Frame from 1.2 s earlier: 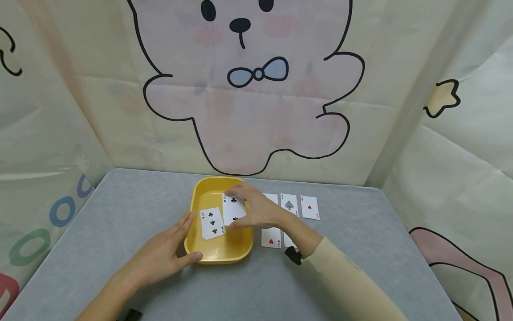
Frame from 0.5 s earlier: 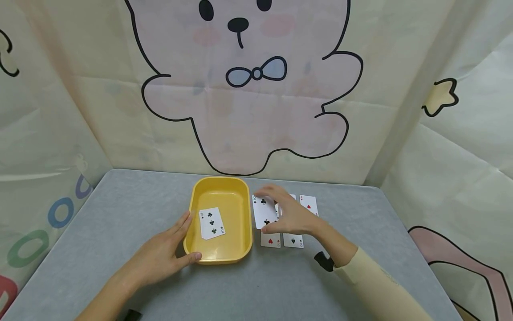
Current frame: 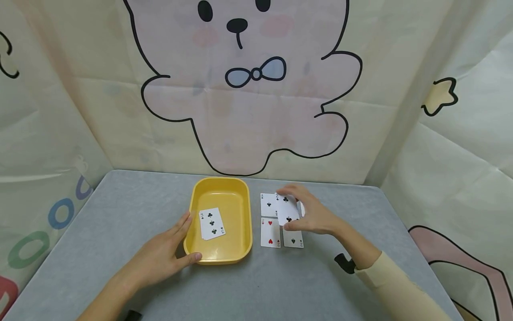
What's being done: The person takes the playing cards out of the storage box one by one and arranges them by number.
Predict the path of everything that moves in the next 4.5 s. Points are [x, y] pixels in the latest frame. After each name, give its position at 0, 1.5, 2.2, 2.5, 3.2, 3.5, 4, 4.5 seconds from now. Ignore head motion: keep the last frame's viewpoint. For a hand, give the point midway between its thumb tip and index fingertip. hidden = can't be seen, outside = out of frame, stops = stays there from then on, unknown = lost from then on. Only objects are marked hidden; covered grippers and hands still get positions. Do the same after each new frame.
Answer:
two of clubs playing card: [288, 210] [318, 231] [314, 233] stops
right hand: [284, 210] [316, 232] [313, 235] [313, 234] [310, 206] [298, 202] [276, 199] [254, 196]

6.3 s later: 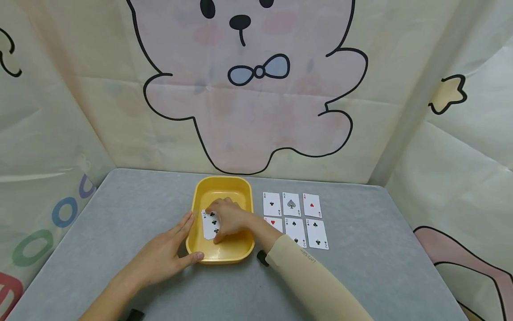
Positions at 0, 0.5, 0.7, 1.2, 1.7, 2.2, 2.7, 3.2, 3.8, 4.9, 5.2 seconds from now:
three of clubs playing card: [214, 223] [213, 226] [213, 226] [213, 226] [212, 223] [219, 220] [228, 221] [243, 227] [265, 236] [277, 263] [276, 264]
right hand: [212, 229] [211, 229] [211, 229] [209, 228] [209, 225] [217, 221] [225, 223] [241, 227] [263, 236] [276, 265] [276, 267]

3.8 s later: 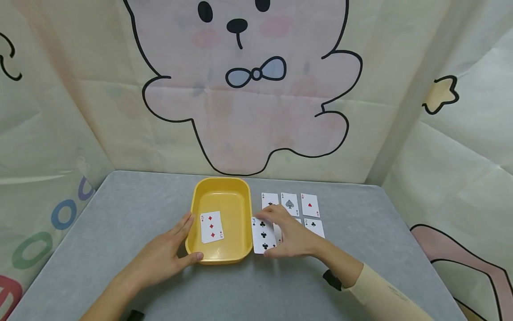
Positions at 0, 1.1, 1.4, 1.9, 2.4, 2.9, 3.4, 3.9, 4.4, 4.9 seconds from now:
three of clubs playing card: [264, 235] [277, 260] [276, 262] [276, 264] [276, 264] [271, 269] stops
right hand: [262, 236] [275, 264] [275, 266] [273, 267] [274, 268] [273, 246] [251, 229] [227, 218] [212, 214] [206, 220]

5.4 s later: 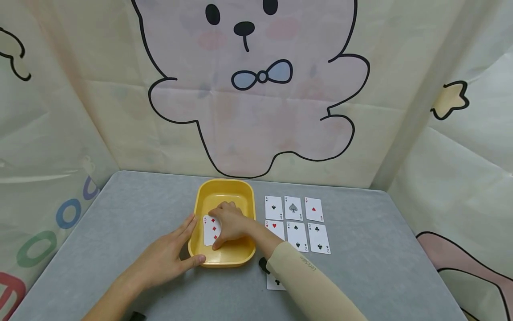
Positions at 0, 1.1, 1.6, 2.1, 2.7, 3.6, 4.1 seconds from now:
three of diamonds playing card: [214, 230] [212, 230] [212, 231] [211, 231] [211, 231] [214, 228] [222, 223]
right hand: [212, 233] [212, 234] [212, 233] [212, 233] [211, 233] [213, 231] [219, 225]

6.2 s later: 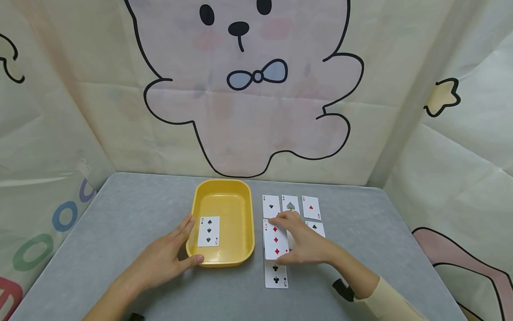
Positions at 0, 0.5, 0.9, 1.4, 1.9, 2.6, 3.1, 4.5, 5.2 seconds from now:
three of diamonds playing card: [276, 240] [290, 255] [303, 265] [308, 271] [307, 272] [303, 269] stops
right hand: [274, 243] [287, 257] [297, 267] [301, 274] [301, 274] [304, 264] [297, 238] [220, 215] [209, 229]

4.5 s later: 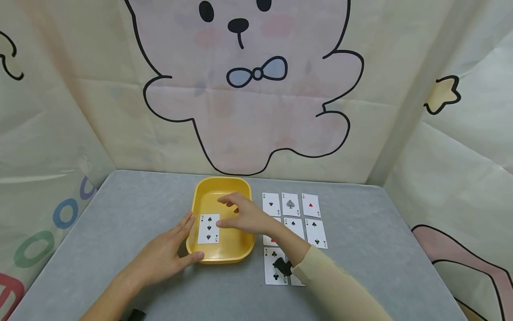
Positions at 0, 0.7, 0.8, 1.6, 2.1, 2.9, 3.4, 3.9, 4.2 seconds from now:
three of spades playing card: [209, 228] [209, 228] [209, 228] [208, 229] [208, 229] [209, 228] [213, 222] [217, 220] [224, 220]
right hand: [220, 213] [209, 227] [210, 228] [210, 232] [209, 230] [208, 232] [212, 225] [217, 222] [223, 222]

